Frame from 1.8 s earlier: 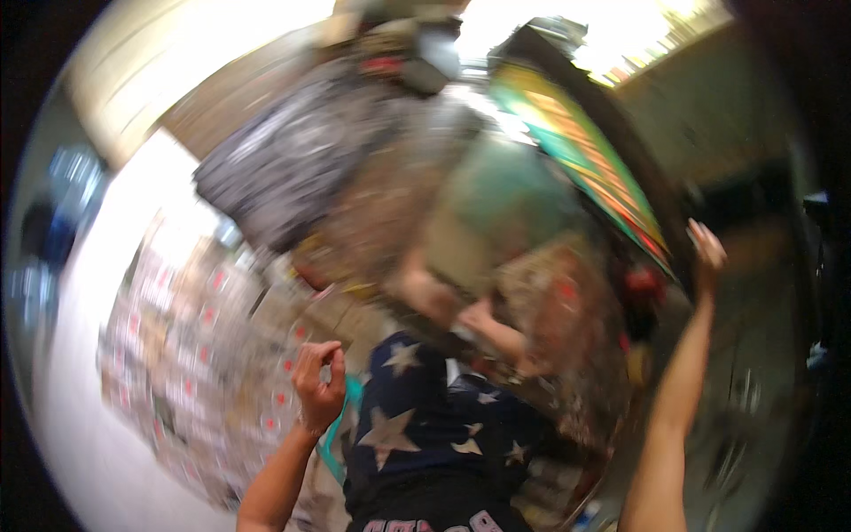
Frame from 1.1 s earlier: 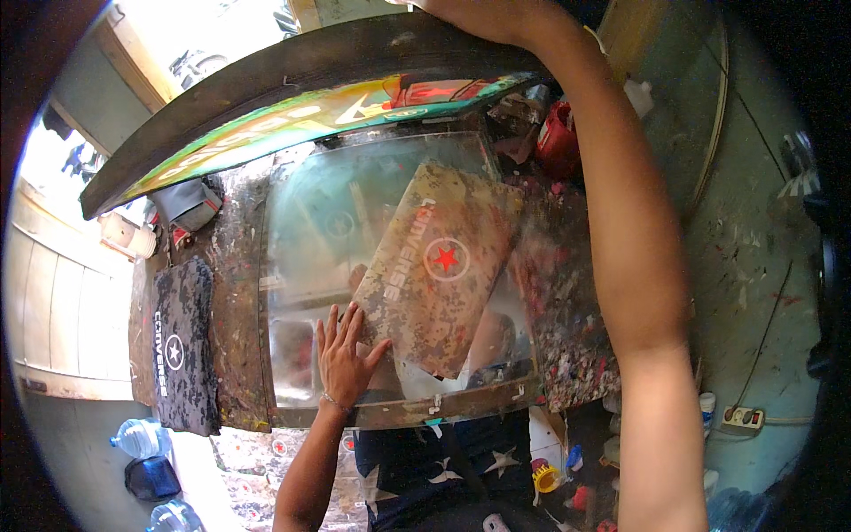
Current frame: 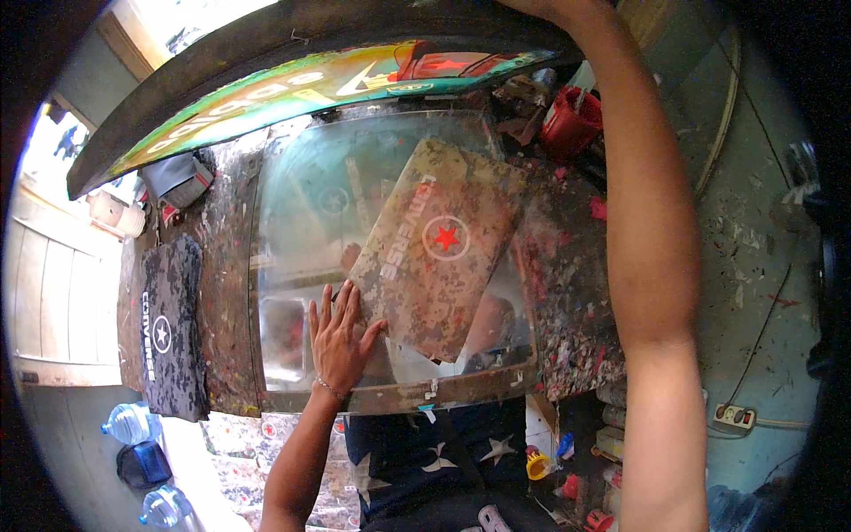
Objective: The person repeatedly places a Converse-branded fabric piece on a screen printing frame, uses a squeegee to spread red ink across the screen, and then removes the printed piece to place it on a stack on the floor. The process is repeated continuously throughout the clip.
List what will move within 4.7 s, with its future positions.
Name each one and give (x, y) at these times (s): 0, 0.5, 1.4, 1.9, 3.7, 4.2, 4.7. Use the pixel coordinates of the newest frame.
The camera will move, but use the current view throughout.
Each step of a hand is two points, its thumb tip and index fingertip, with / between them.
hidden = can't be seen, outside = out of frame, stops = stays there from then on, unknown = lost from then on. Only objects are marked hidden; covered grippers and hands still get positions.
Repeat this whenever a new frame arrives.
wooden screen printing frame: (316, 73) (313, 78) (351, 219) (350, 221) hidden (371, 35) (379, 46)
camouflage Converse fabric piece: (437, 246) (435, 342) (435, 342) (435, 342) (331, 419) (309, 508) (309, 508)
left hand: (380, 323)/(352, 287) (430, 314)/(427, 287) (389, 335)/(368, 312) (391, 337)/(371, 314) (303, 477)/(301, 467) (328, 530)/(327, 530) (336, 520)/(353, 514)
right hand: outside outside (457, 185)/(446, 175) (459, 190)/(446, 166) unknown

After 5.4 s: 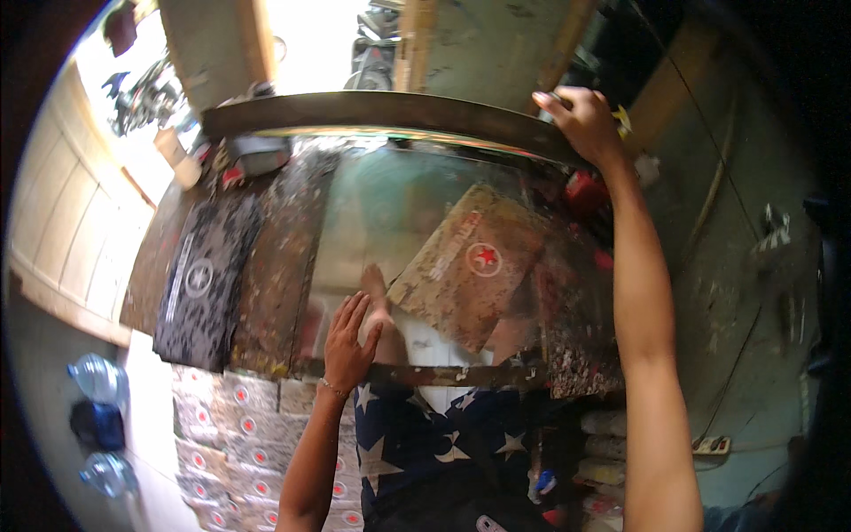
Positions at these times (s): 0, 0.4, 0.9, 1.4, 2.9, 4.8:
wooden screen printing frame: (396, 126) (458, 102) (464, 101) (466, 102) (413, 225) hidden
small squeegee: (558, 102) hidden hidden hidden (489, 214) hidden
clear plastic sheet with red star: (445, 259) (455, 259) (450, 258) (449, 260) (580, 255) (580, 255)
camouflage Converse fabric piece: (472, 269) (477, 264) (478, 262) (477, 262) (466, 340) (308, 453)
left hand: (378, 326)/(367, 297) (407, 317)/(397, 279) (409, 317)/(400, 278) (406, 318)/(400, 281) (425, 333)/(407, 306) (292, 502)/(295, 499)
right hand: (534, 94)/(557, 112) (540, 61)/(551, 73) (535, 46)/(554, 64) (537, 49)/(559, 72) (503, 215)/(498, 201) unknown

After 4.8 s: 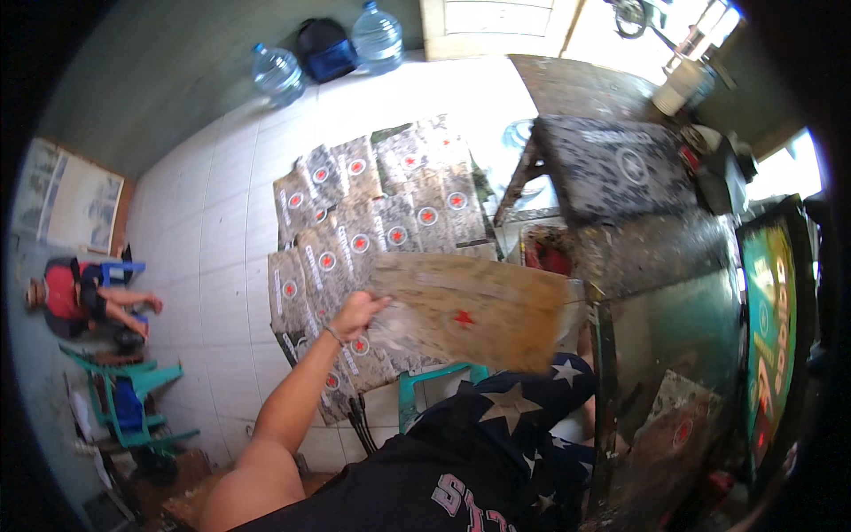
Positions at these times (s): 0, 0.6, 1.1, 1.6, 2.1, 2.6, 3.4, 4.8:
wooden screen printing frame: hidden (766, 342) (762, 342) (772, 326) (789, 384) stops
clear plastic sheet with red star: (678, 498) (678, 498) (678, 498) (678, 498) (675, 400) stops
camouflage Converse fabric piece: (465, 313) (273, 260) (300, 278) stops
camouflage Converse fabric piece: (672, 439) (672, 439) (672, 439) (672, 439) (673, 421) (673, 419) (674, 421) (668, 417)
left hand: (389, 302)/(392, 303) (263, 291)/(267, 296) (351, 296)/(339, 301) (644, 377)/(667, 354) (630, 382)/(658, 356) (628, 385)/(655, 355) (635, 390)/(662, 361) (630, 390)/(657, 365)

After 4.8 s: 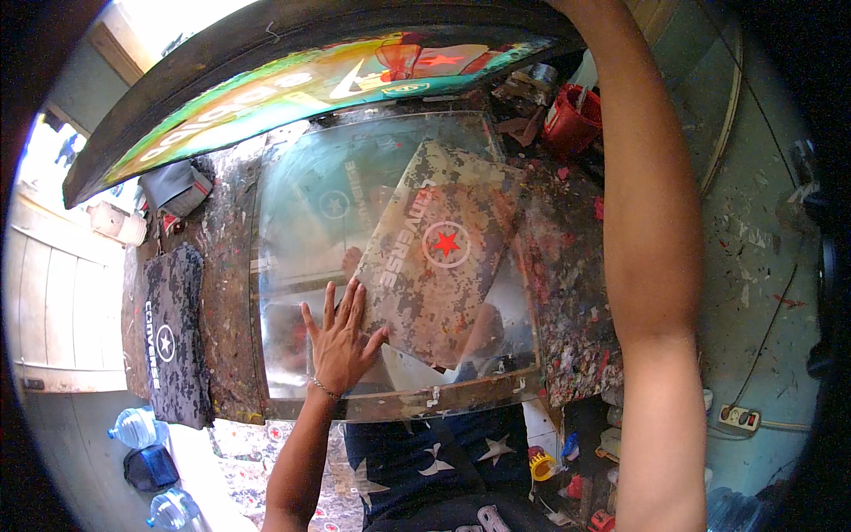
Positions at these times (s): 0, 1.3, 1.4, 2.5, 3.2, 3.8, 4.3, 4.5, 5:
wooden screen printing frame: (308, 73) (349, 229) (350, 224) (283, 146) hidden hidden (378, 40) (383, 37) (352, 74)
small squeegee: hidden (450, 285) (448, 275) (456, 50) hidden hidden hidden hidden hidden
clear plastic sheet with red star: (406, 253) (600, 252) stops
camouflage Converse fabric piece: (437, 251) (436, 354) (436, 354) (436, 354) (353, 371) (321, 470) (288, 440) (317, 414) hidden
left hand: (383, 331)/(358, 289) (392, 348)/(364, 326) (392, 347)/(364, 326) (386, 303)/(371, 263) (331, 428)/(333, 426) (332, 509)/(328, 505) (304, 446)/(303, 446) (341, 424)/(343, 421) (282, 429)/(279, 426)
right hand: outside (478, 288)/(461, 270) (472, 274)/(460, 258) (410, 49)/(473, 49) unknown

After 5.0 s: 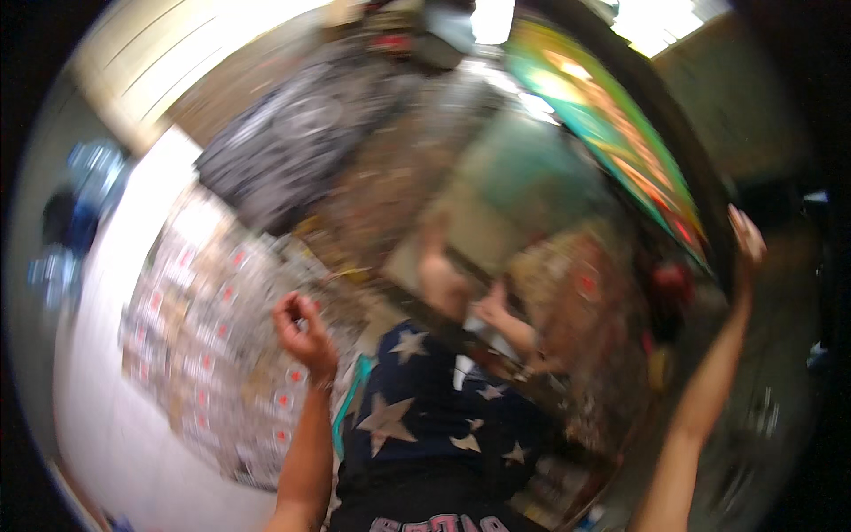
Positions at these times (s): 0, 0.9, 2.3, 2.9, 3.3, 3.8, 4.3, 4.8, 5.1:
wooden screen printing frame: (618, 140) (680, 170) (678, 161) (630, 151) (553, 209) (548, 213) (566, 219) (668, 172) (647, 141)
small squeegee: hidden hidden hidden (700, 251) (579, 293) (594, 252) (577, 314) (724, 221) (737, 212)
clear plastic sheet with red star: (532, 253) (558, 265) (563, 263) (620, 306) (655, 335) stops
camouflage Converse fabric piece: (574, 295) (577, 283) (577, 280) (552, 340) (552, 340) (552, 340) (552, 340) (587, 285) (496, 295)
left hand: (311, 304)/(307, 299) (494, 297)/(510, 254) (496, 291)/(512, 247) (643, 255)/(666, 191) (504, 299)/(513, 275) (502, 311)/(509, 281) (511, 306)/(518, 276) (534, 317)/(548, 286) (410, 348)/(417, 315)
right hand: (738, 225)/(734, 208) (747, 179)/(740, 189) (746, 184)/(737, 199) (697, 245)/(698, 256) (580, 309)/(588, 289) (602, 270)/(604, 250) (577, 321)/(589, 308) (721, 206)/(719, 228) (733, 199)/(728, 214)

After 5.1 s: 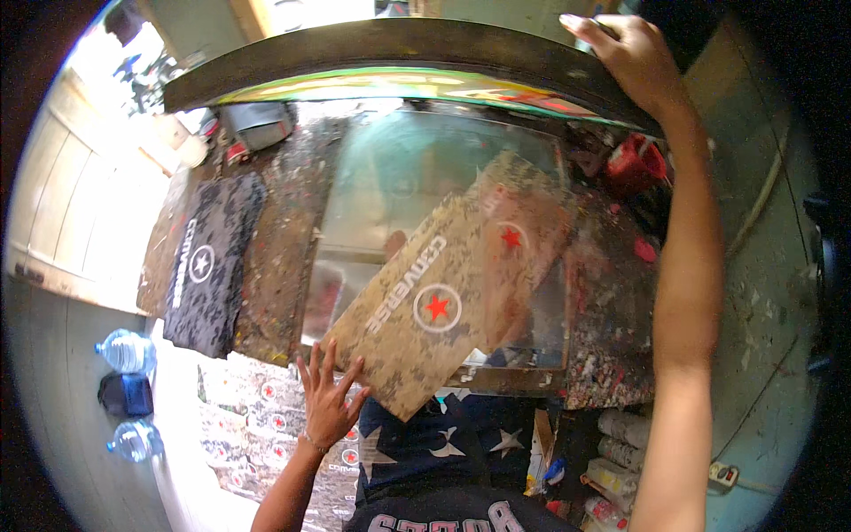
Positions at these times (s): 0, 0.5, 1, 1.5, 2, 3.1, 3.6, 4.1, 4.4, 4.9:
wooden screen printing frame: (412, 69) (443, 72) (472, 55) (503, 54) (443, 77) (473, 63) (469, 61) (449, 70) (432, 192) (421, 198)
small squeegee: (598, 32) hidden hidden hidden hidden hidden hidden (577, 35) (516, 281) (493, 247)
clear plastic sheet with red star: (459, 239) (459, 239) (459, 239) (459, 239) (459, 239) (469, 238) (472, 237) (636, 290) stops
camouflage Converse fabric piece: (419, 306) (361, 371) (282, 423) (337, 407) hidden hidden hidden hidden hidden hidden
camouflage Converse fabric piece: (516, 239) (516, 239) (516, 239) (516, 239) (516, 239) (498, 247) (499, 245) (482, 324) stops
left hand: (366, 388)/(357, 358) (311, 426)/(310, 414) (292, 445)/(288, 444) (365, 424)/(379, 424) (319, 344)/(308, 332) (424, 301)/(414, 258) (421, 300)/(414, 260) (556, 260)/(534, 190) (433, 299)/(419, 271) (440, 317)/(421, 290)
right hand: (569, 22)/(598, 46) (613, 21)/(609, 17) (637, 28)/(635, 22) (653, 29)/(648, 26) (612, 33)/(602, 26) outside/(588, 2) outside (565, 40)/(591, 57) (511, 293)/(527, 261) (509, 248)/(509, 233)

